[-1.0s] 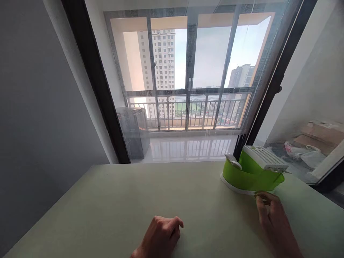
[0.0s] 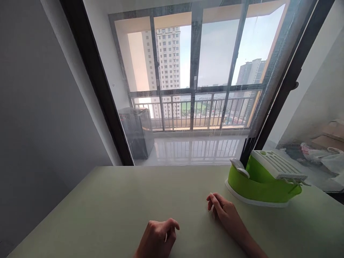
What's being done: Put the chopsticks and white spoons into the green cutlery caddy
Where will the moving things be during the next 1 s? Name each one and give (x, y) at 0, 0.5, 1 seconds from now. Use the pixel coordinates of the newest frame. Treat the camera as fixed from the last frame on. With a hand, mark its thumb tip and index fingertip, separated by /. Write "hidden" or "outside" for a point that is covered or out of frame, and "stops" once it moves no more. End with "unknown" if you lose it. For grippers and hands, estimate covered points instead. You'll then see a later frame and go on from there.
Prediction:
left hand: (170, 229)/(177, 234) (164, 207)/(166, 211) (183, 206)/(185, 210)

